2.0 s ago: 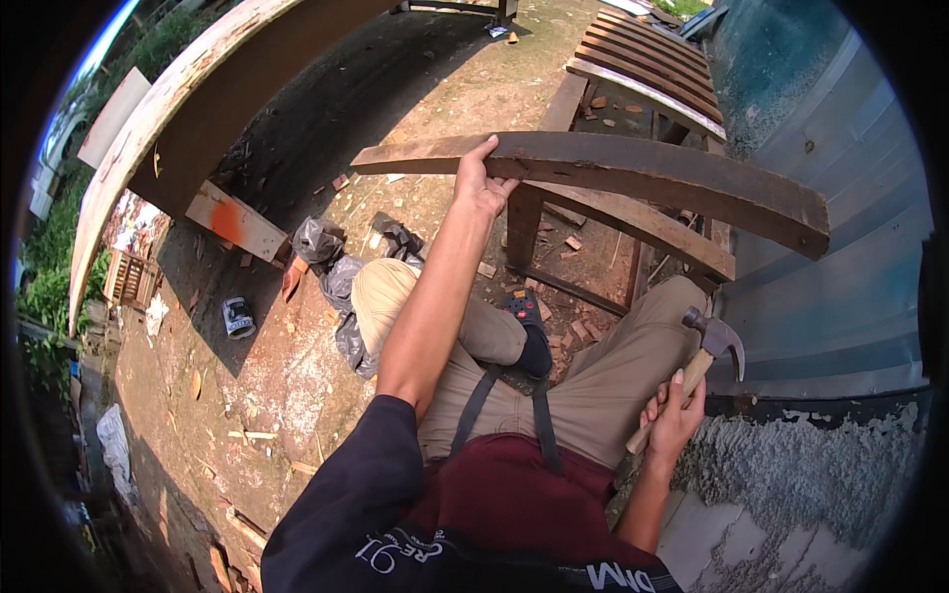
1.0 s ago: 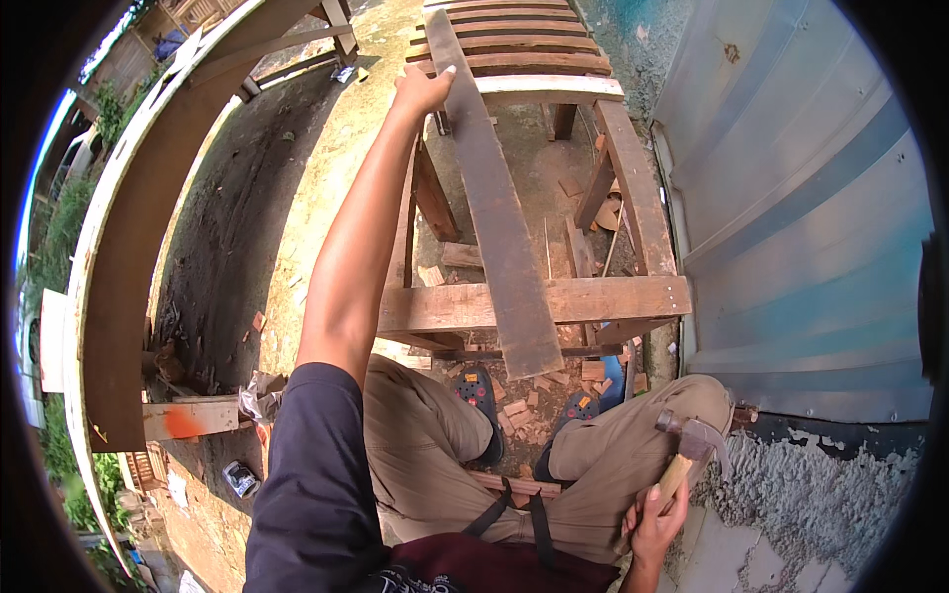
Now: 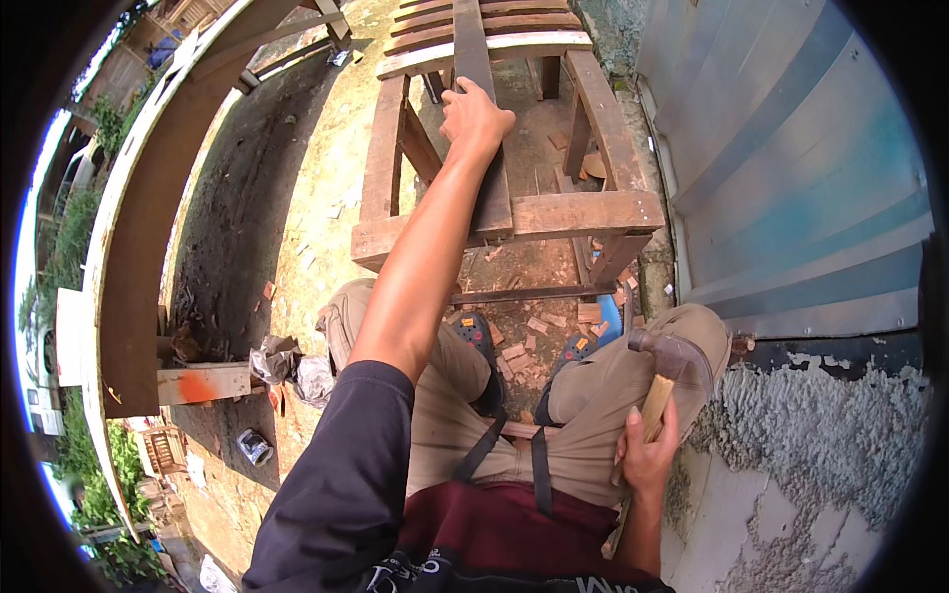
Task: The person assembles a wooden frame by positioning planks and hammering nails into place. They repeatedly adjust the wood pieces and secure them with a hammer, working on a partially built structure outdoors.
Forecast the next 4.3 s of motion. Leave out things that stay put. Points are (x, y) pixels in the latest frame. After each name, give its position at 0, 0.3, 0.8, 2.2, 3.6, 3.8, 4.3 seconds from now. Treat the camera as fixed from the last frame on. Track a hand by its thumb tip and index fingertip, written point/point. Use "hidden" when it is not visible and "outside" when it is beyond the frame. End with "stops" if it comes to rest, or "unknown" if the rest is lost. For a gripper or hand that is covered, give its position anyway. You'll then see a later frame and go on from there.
long brown wooden plank: (476, 89) (476, 98) (483, 93) (483, 87) (500, 82) (486, 74) (464, 79)
claw hammer with wooden handle: (658, 393) (662, 387) (554, 307) (523, 292) (582, 334) (542, 316) (555, 345)
left hand: (506, 117)/(451, 81) (501, 114)/(472, 130) (511, 104)/(475, 130) (513, 98)/(475, 126) (534, 101)/(490, 126) (526, 106)/(476, 126) (472, 101)/(488, 119)
right hand: (633, 411)/(652, 382) (637, 402)/(657, 375) (537, 336)/(556, 302) (503, 307)/(530, 295) (521, 323)/(537, 330) (524, 338)/(528, 345) (539, 363)/(532, 379)

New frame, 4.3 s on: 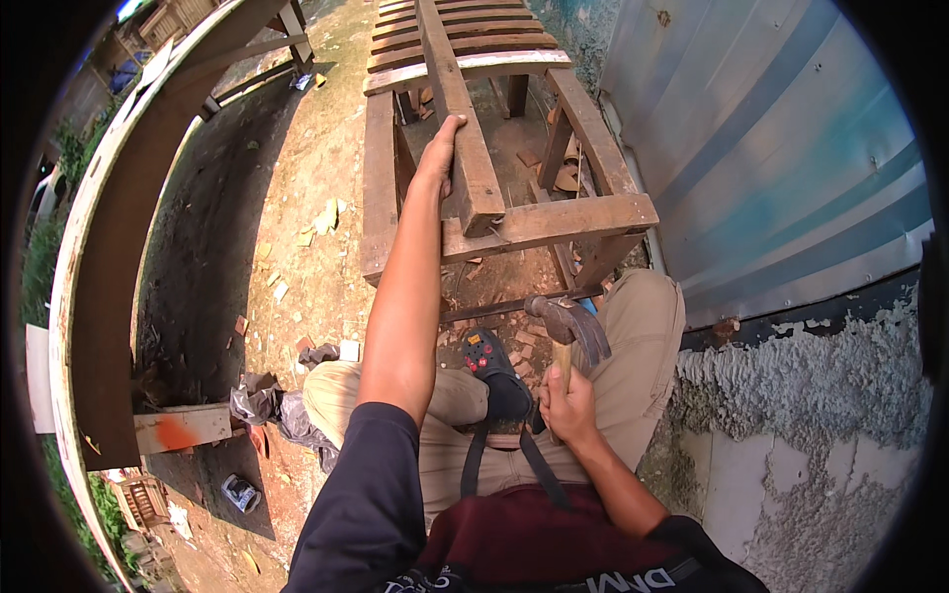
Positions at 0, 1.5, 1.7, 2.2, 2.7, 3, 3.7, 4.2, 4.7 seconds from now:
long brown wooden plank: (451, 96) (461, 81) (454, 80) (464, 79) (462, 76) (460, 83) (489, 70) (469, 92) (472, 102)
claw hammer with wooden handle: (564, 348) (542, 253) (538, 249) (548, 243) (574, 284) (571, 291) (562, 306) (566, 298) (575, 291)
left hand: (461, 117)/(471, 136) (493, 100)/(441, 110) (490, 100)/(436, 109) (495, 100)/(438, 110) (494, 104)/(455, 117) (491, 100)/(481, 119) (509, 94)/(495, 106) (486, 148)/(451, 140) (491, 137)/(490, 152)
right hand: (552, 367)/(544, 385) (531, 269)/(528, 285) (527, 264)/(528, 287) (530, 253)/(528, 279) (569, 298)/(564, 318) (567, 305)/(560, 323) (563, 302)/(553, 334) (567, 295)/(553, 326) (572, 299)/(559, 324)

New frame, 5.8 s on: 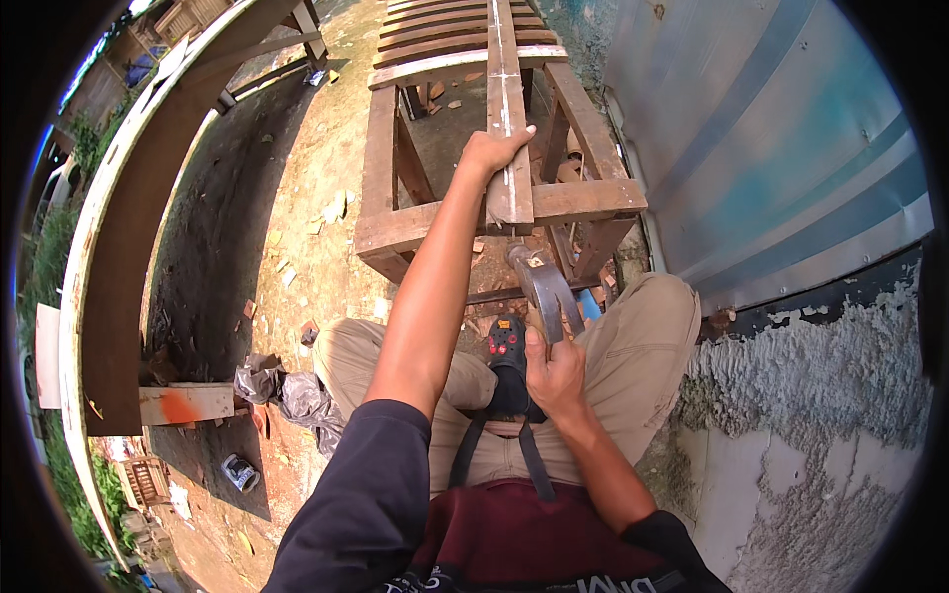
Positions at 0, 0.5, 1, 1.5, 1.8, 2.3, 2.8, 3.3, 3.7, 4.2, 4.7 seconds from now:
claw hammer with wooden handle: (541, 308) (570, 358) (528, 409) (545, 300) (537, 368) (571, 296) (580, 300) (559, 296) (569, 328) (566, 261) (547, 330)
right hand: (533, 334)/(533, 336) (530, 368)/(539, 355) (530, 375)/(542, 360) (539, 331)/(559, 315) (535, 364)/(553, 347) (588, 287)/(599, 285) (594, 282)/(601, 274) (589, 281)/(591, 267) (593, 291)/(595, 277) (591, 255)/(599, 255) (573, 283)/(581, 285)

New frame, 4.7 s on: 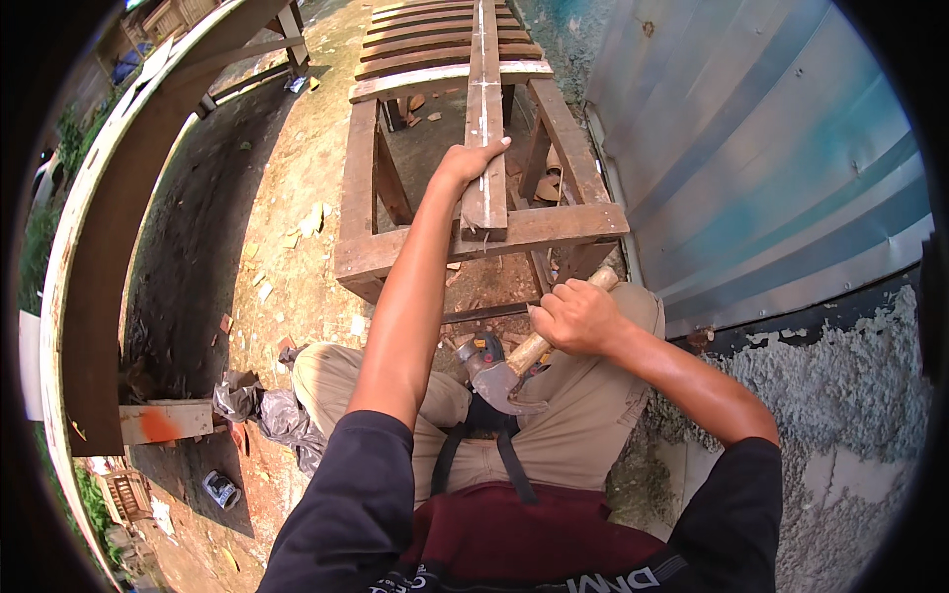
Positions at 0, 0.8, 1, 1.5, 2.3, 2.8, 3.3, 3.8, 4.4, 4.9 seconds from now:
long brown wooden plank: (483, 111) (482, 105) (478, 105) (484, 94) (508, 95) (507, 86) (505, 93) (508, 94) (516, 98) (506, 95)
claw hammer with wooden handle: (526, 353) (548, 347) (552, 375) (514, 369) (538, 282) (541, 298) (538, 301) (519, 276) (521, 310) (529, 287)
left hand: (512, 142)/(487, 161) (500, 140)/(481, 152) (484, 157)/(441, 141) (496, 140)/(449, 117) (533, 128)/(518, 135) (532, 105)/(523, 123) (528, 111)/(523, 129) (532, 119)/(522, 136) (544, 120)/(535, 138) (531, 119)/(523, 134)
right hand: (553, 306)/(561, 308) (549, 354)/(563, 354) (530, 372)/(539, 379) (500, 372)/(513, 371) (522, 299)/(531, 288) (525, 311)/(531, 297) (522, 315)/(530, 306) (520, 295)/(537, 281) (524, 313)/(551, 299) (529, 308)/(555, 291)

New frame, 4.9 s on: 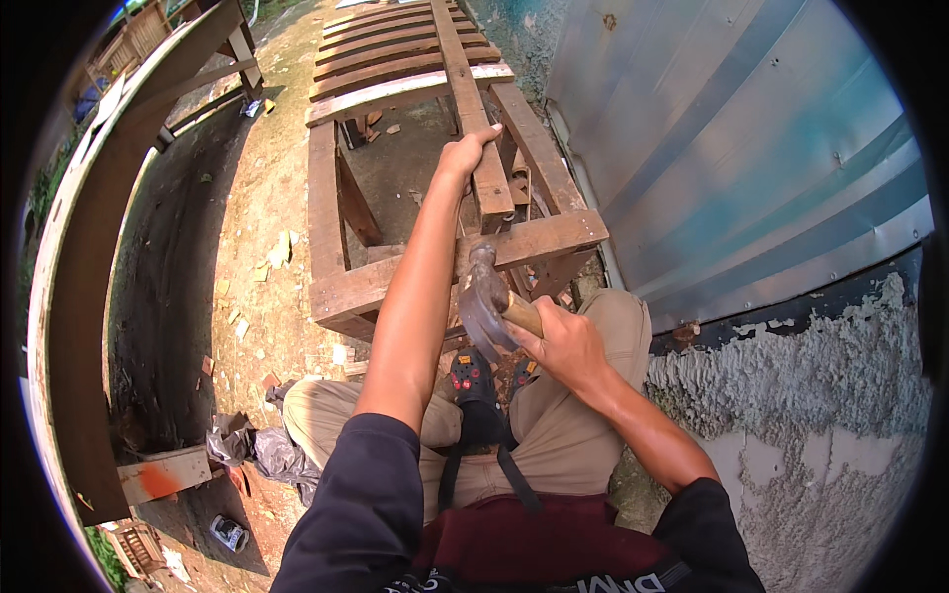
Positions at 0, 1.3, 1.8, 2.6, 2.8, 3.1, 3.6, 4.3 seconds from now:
long brown wooden plank: (470, 107) (470, 101) (467, 93) (415, 130) (417, 137) (414, 147) stops
claw hammer with wooden handle: (512, 308) (505, 338) (521, 363) (521, 349) (529, 340) (517, 342) (503, 281) (508, 281)
left hand: (497, 130)/(490, 146) (498, 124)/(494, 141) (487, 111)/(484, 130) (395, 163)/(431, 164) (398, 179)/(419, 186) (430, 198)/(390, 198) (424, 197)/(389, 188) (445, 201)/(405, 197)
right hand: (515, 330)/(539, 309) (519, 324)/(544, 304) (516, 378)/(542, 359) (515, 364)/(530, 350) (522, 355)/(533, 341) (516, 362)/(522, 345) (502, 306)/(502, 268) (520, 316)/(501, 263)

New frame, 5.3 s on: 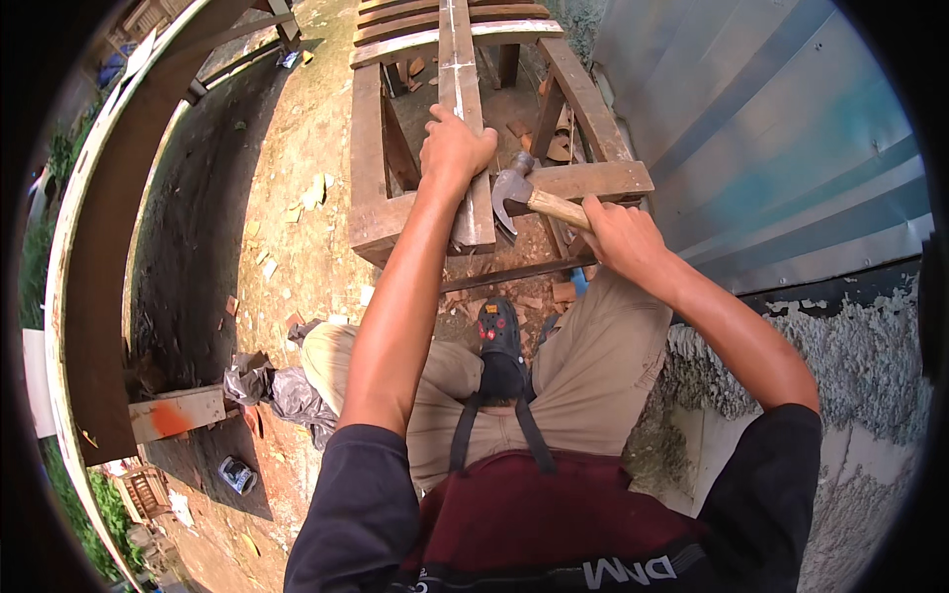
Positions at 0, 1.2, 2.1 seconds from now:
long brown wooden plank: (460, 92) (419, 82) (408, 91)
claw hammer with wooden handle: (552, 206) (553, 171) (468, 153)
left hand: (490, 133)/(425, 109) (456, 110)/(428, 121) (430, 115)/(430, 122)
right hand: (590, 233)/(589, 208) (626, 197)/(628, 189) (458, 83)/(470, 125)

